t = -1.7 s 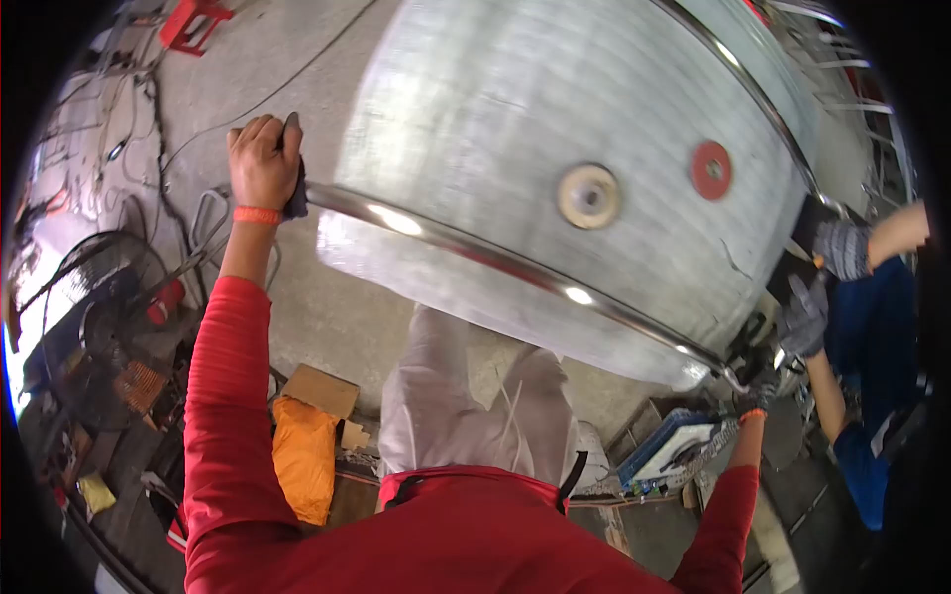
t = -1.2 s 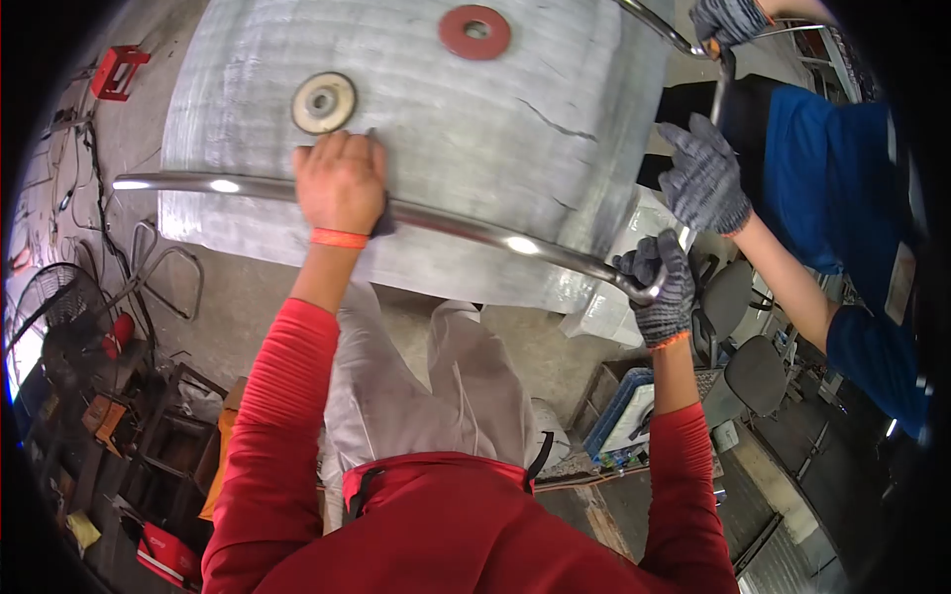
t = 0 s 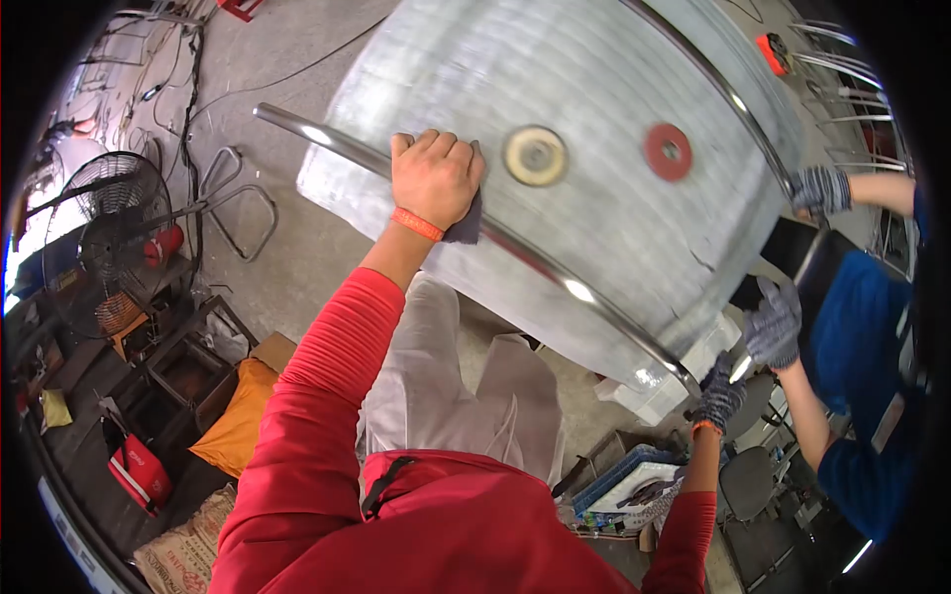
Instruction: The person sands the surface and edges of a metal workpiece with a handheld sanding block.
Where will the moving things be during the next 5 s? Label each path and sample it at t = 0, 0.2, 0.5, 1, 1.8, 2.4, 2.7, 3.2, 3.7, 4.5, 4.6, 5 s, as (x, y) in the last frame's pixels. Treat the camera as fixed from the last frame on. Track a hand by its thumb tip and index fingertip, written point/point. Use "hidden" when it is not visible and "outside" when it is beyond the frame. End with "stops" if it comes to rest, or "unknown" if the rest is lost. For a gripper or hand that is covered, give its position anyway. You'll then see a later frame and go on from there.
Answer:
dark purple sandpaper: (467, 217) (365, 163) (282, 122) (380, 167) (651, 366) (546, 273) (388, 169) (247, 114) (348, 323) (593, 460) (581, 465) (591, 465)
steel tube frame: (532, 258) (493, 237) (482, 232) (495, 235) (619, 345) (573, 290) (500, 240) (478, 220) (493, 229) (649, 386) (650, 387) (641, 380)
left hand: (475, 150)/(461, 164) (372, 98)/(357, 111) (288, 67)/(279, 81) (399, 105)/(383, 121) (702, 349)/(696, 349) (553, 206)/(539, 222) (385, 105)/(371, 123) (239, 66)/(232, 86) (346, 269)/(329, 288) (590, 459)/(575, 464) (577, 466)/(565, 470) (588, 469)/(592, 450)
right hand: (723, 351)/(724, 366) (728, 356)/(729, 380) (730, 365)/(729, 387) (726, 360)/(722, 348) (738, 356)/(720, 373) (722, 351)/(724, 356) (716, 370)/(742, 363) (713, 373)/(741, 366) (724, 359)/(711, 369) (676, 395)/(684, 374) (693, 388)/(691, 365) (723, 358)/(700, 352)

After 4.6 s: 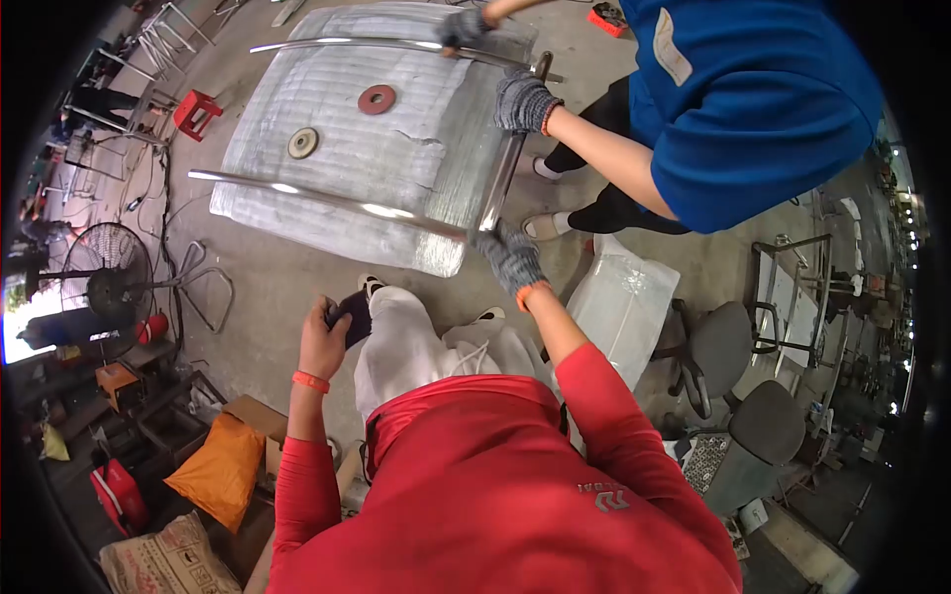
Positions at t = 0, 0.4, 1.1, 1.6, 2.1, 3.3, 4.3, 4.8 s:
dark purple sandpaper: (354, 316) (389, 338) (500, 218) (497, 194) (515, 147) hidden (512, 165) (500, 194)
steel tube frame: (349, 203) (344, 203) (370, 207) (362, 202) (318, 203) (333, 193) (339, 186) (339, 203)
left hand: (348, 316)/(333, 317) (384, 339)/(383, 319) (512, 222)/(486, 188) (509, 190)/(475, 163) (515, 168)/(504, 160) (535, 121)/(523, 121) (524, 170)/(483, 151) (513, 198)/(491, 204)
right hand: (478, 238)/(483, 229) (503, 202)/(486, 215) (473, 223)/(463, 217) (461, 229)/(470, 218) (464, 239)/(469, 227) (467, 231)/(471, 220) (483, 232)/(482, 213) (554, 93)/(563, 86)

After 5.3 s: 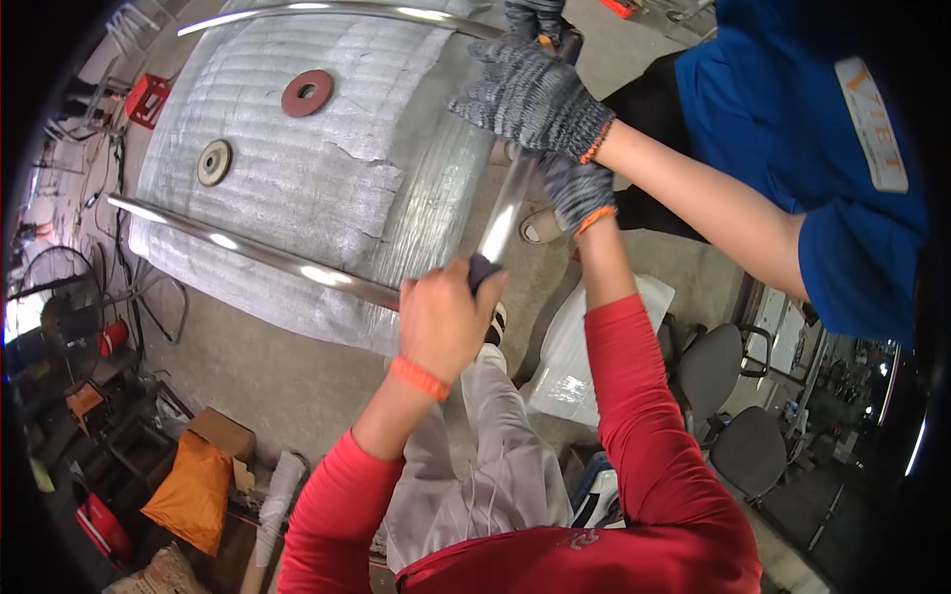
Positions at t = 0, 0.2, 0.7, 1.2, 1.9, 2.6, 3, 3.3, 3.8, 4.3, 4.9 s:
dark purple sandpaper: (483, 272) (528, 182) (424, 382) (490, 285) (491, 318) hidden hidden hidden (483, 328) (496, 319) (497, 363)
steel tube frame: (272, 257) (282, 260) (285, 277) (301, 276) (318, 285) (277, 254) (273, 252) (282, 260) (293, 276) (301, 270) (303, 280)
left hand: (514, 253)/(478, 266) (540, 175)/(505, 183) (444, 359)/(386, 319) (525, 292)/(444, 229) (527, 306)/(424, 247) (548, 291)/(478, 209) (541, 309)/(476, 238) (505, 328)/(466, 285) (524, 306)/(437, 253) (539, 298)/(429, 237) (546, 272)/(435, 206)
right hand: (538, 145)/(539, 124) (500, 258)/(491, 237) (523, 267)/(510, 247) (501, 162)/(481, 160) (491, 162)/(477, 168) (500, 193)/(483, 192) (498, 193)/(474, 187) (514, 159)/(498, 161) (489, 153)/(482, 165) (484, 177)/(474, 174) (481, 174)/(466, 179)

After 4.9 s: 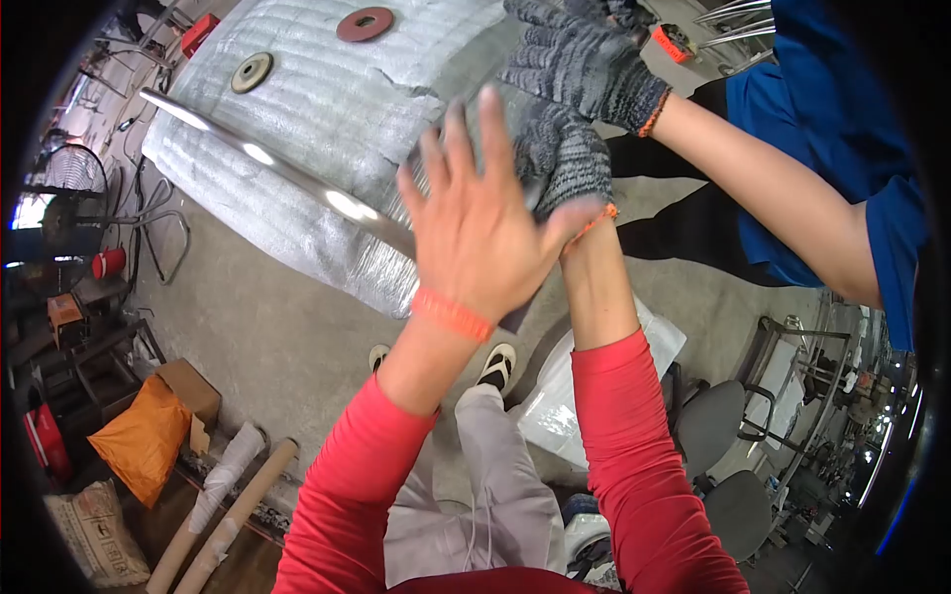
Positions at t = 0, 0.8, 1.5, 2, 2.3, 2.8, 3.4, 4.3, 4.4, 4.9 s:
dark purple sandpaper: (516, 315) hidden hidden (534, 264) (494, 251) (410, 225) (478, 362) (534, 257) (549, 228) (536, 130)
steel tube frame: (302, 178) (294, 174) (302, 177) (314, 185) (312, 183) (259, 166) (298, 215) (303, 173) (303, 176) (276, 158)
left hand: (597, 209)/(481, 95) (585, 267)/(480, 130) (584, 263)/(508, 130) (597, 207)/(525, 76) (572, 264)/(510, 134) (467, 133)/(409, 96) (525, 389)/(471, 343) (607, 231)/(570, 193) (621, 206)/(585, 171) (569, 75)/(514, 59)
right hand: (532, 107)/(514, 110) (545, 106)/(538, 122) (534, 223)/(526, 220) (446, 255)/(440, 236) (486, 247)/(468, 216) (433, 272)/(454, 250) (417, 389)/(434, 347) (422, 238)/(464, 222) (419, 251)/(460, 239) (404, 294)/(460, 264)

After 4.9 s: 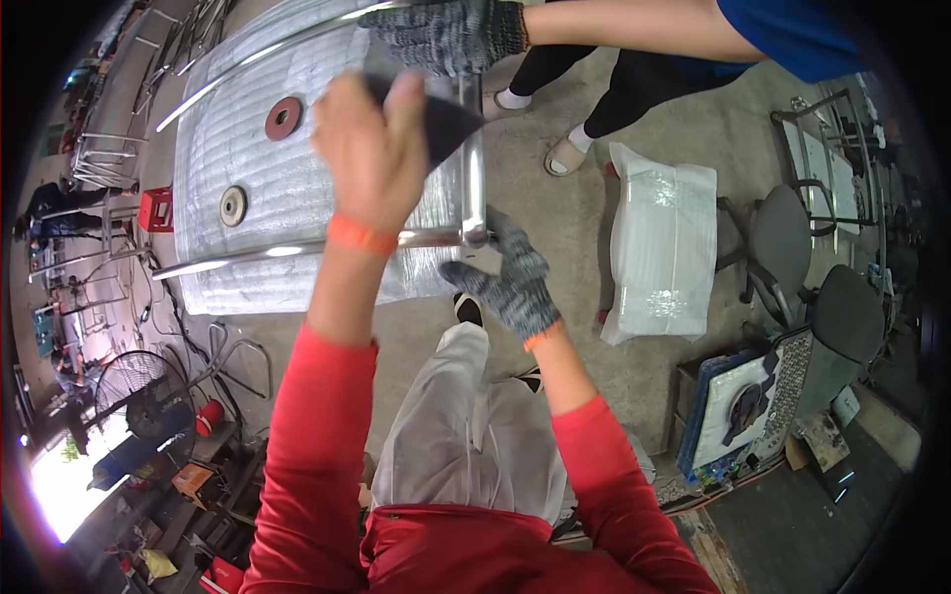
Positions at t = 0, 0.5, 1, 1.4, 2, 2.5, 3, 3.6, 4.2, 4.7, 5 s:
dark purple sandpaper: (438, 126) (382, 244) (431, 171) (430, 104) (475, 111) (489, 207) (492, 153) (495, 209) (370, 154) (495, 206) (491, 216)
steel tube frame: (305, 248) (284, 241) (284, 241) (338, 243) (351, 238) (483, 139) (363, 235) (484, 94) (265, 252) (296, 250) (292, 248)
left hand: (426, 84)/(393, 94) (388, 249)/(381, 228) (420, 193)/(419, 161) (441, 99)/(430, 75) (474, 119)/(476, 98) (464, 192)/(480, 183) (471, 150)/(486, 143) (469, 207)/(488, 198) (362, 159)/(343, 154) (500, 237)/(484, 228) (489, 187)/(463, 207)
right hand: (443, 273)/(469, 230) (466, 284)/(487, 231) (506, 268)/(512, 238) (436, 230)/(465, 218) (459, 208)/(469, 222) (458, 210)/(473, 218) (471, 213)/(483, 219) (470, 217)/(482, 220) (449, 240)/(472, 230) (453, 240)/(456, 228) (455, 246)/(465, 231)

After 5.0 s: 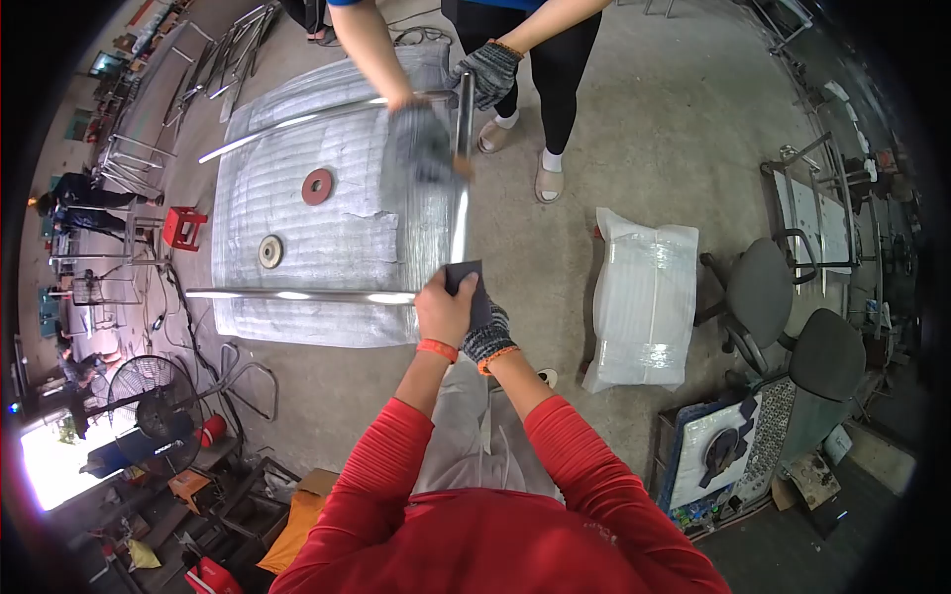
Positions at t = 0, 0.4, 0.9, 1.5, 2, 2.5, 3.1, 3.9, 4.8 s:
dark purple sandpaper: (468, 290) (461, 264) (446, 359) (442, 399) (489, 376) (435, 326) (458, 325) (443, 318) (441, 318)
steel tube frame: (321, 296) (329, 294) (332, 297) (309, 321) (352, 332) (383, 301) (388, 295) (381, 300) (383, 302)
left hand: (467, 269)/(449, 281) (469, 256)/(452, 264) (448, 346)/(432, 335) (440, 394)/(405, 376) (493, 378)/(472, 377) (441, 337)/(431, 332) (459, 327)/(450, 320) (450, 330)/(443, 322) (450, 327)/(436, 323)
right hand: (445, 306)/(455, 294) (448, 313)/(459, 300) (477, 305)/(477, 293) (454, 320)/(442, 309) (497, 360)/(470, 354) (472, 289)/(459, 276) (472, 284)/(465, 271) (472, 291)/(465, 275) (473, 299)/(464, 279)

